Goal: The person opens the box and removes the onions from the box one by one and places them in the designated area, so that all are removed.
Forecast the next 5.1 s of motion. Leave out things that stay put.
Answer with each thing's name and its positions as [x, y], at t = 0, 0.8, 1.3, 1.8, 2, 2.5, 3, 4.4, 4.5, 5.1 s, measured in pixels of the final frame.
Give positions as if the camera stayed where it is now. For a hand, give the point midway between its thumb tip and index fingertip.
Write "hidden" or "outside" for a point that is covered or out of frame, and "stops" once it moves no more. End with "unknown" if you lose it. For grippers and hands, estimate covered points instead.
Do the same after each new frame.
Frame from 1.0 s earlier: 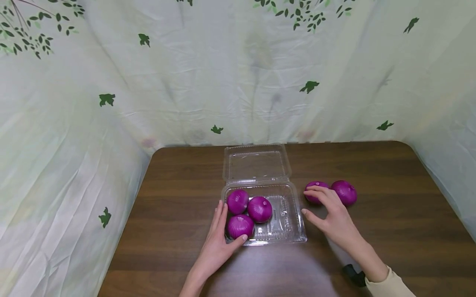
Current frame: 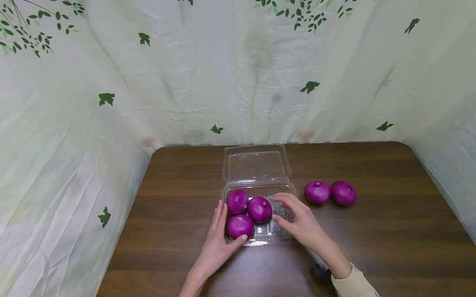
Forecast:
purple onion: [260, 210] [260, 210] [261, 211] [265, 209] [270, 208] [285, 209] [300, 210] [353, 216] [357, 215] [377, 199]
right hand: [265, 208] [251, 209] [250, 211] [256, 209] [261, 208] [277, 210] [293, 212] [343, 214] [349, 213] [370, 197]

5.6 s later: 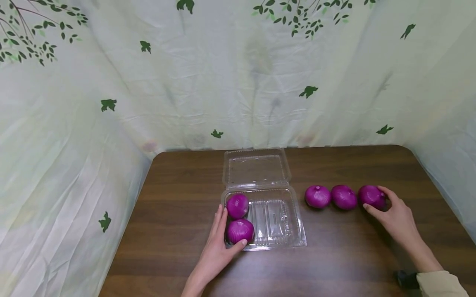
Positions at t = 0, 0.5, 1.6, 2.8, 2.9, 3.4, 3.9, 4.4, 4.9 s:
right hand: [365, 195] [362, 193] [335, 198] [266, 222] [262, 223] [243, 229] [234, 228] stops

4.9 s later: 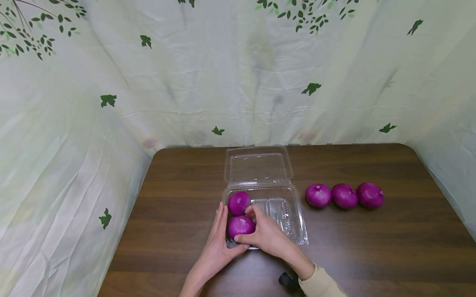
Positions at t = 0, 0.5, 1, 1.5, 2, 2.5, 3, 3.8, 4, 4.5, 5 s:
purple onion: [242, 228] [245, 221] [249, 223] [257, 222] [266, 222] [282, 221] [294, 224] [315, 227] [320, 225] [328, 225] [325, 224]
right hand: [233, 224] [236, 217] [238, 220] [249, 222] [258, 221] [275, 219] [285, 223] [309, 226] [315, 225] [321, 226] [319, 226]

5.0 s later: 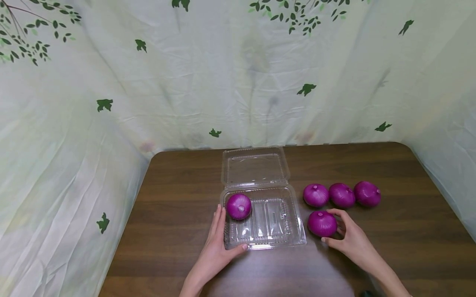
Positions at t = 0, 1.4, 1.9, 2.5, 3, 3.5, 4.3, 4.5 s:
purple onion: [239, 207] [239, 207] [239, 207] [239, 207] [239, 207] [238, 207] [238, 217] [239, 217]
right hand: [317, 226] [316, 217] [285, 216] [257, 215] [235, 208] [231, 207] [228, 217] [228, 217]

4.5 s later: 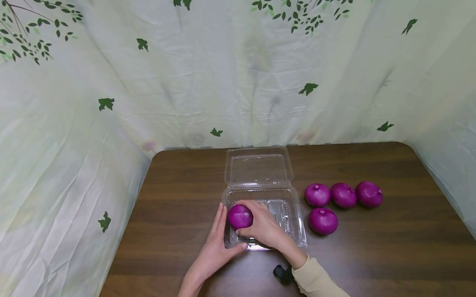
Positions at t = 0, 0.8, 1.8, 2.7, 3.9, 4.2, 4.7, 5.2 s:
purple onion: [240, 217] [249, 215] [271, 215] [297, 212] [339, 216] [348, 216] [357, 221] [356, 224]
right hand: [230, 217] [239, 216] [262, 216] [290, 214] [331, 218] [342, 218] [352, 221] [349, 226]

